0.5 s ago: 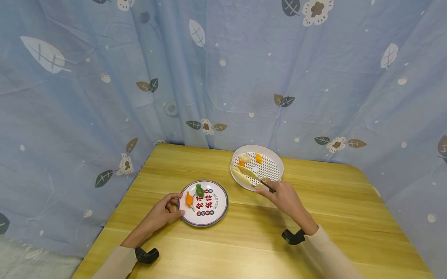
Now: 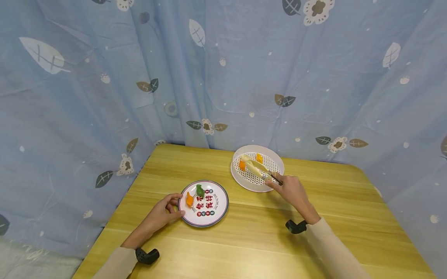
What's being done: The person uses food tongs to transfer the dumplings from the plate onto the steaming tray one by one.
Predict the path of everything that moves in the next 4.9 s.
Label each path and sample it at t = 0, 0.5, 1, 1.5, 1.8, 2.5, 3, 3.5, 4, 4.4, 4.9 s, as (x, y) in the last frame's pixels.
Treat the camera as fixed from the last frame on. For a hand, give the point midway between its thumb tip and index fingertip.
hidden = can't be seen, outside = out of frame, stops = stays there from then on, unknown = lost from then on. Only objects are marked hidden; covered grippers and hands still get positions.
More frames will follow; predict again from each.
cream food tongs: (262, 171) (264, 171) (263, 171) (261, 169) (254, 171) (237, 182) (226, 189) (220, 192) (218, 197) stops
right hand: (267, 179) (268, 177) (267, 177) (265, 176) (259, 178) (241, 190) (235, 201) (229, 203) (225, 206) (221, 204) (221, 205)

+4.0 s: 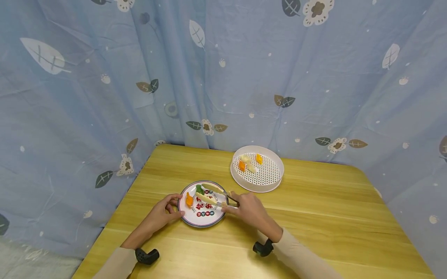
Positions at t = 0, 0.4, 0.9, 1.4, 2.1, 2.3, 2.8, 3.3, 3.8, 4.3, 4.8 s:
cream food tongs: (217, 198) (215, 199) (215, 198) (220, 196) (235, 183) (243, 179) (259, 173) (271, 172) (271, 172) (270, 172) (268, 169)
green dumpling: (200, 190) (200, 190) (200, 191) (204, 187) (221, 173) (229, 170) (247, 163) (260, 163) (260, 165) stops
right hand: (225, 207) (221, 204) (221, 205) (225, 202) (241, 192) (247, 189) (266, 181) (276, 179) (275, 179) (276, 183) (273, 176)

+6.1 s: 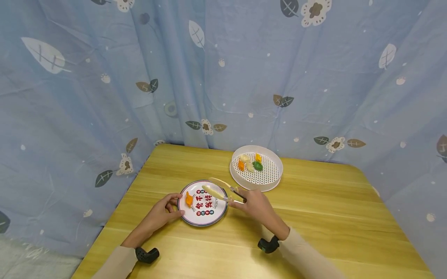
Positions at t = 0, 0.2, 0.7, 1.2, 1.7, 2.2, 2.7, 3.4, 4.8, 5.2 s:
cream food tongs: (224, 191) (218, 195) (211, 202) (206, 207) (205, 207) (207, 206) (215, 200) (238, 183) (260, 175) (260, 176)
orange dumpling: (189, 200) (189, 200) (189, 200) (189, 200) (189, 200) (192, 198) (198, 191) (222, 173) (249, 166) (249, 169)
right hand: (230, 202) (224, 204) (216, 208) (212, 214) (211, 212) (212, 212) (220, 206) (243, 195) (266, 184) (266, 187)

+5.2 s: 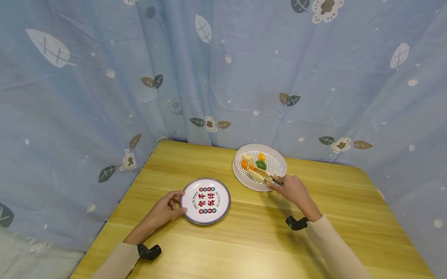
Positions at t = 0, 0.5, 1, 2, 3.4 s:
cream food tongs: (264, 176) (264, 176) (264, 170) (246, 191) (231, 207)
right hand: (270, 186) (271, 186) (271, 181) (252, 202) (239, 214)

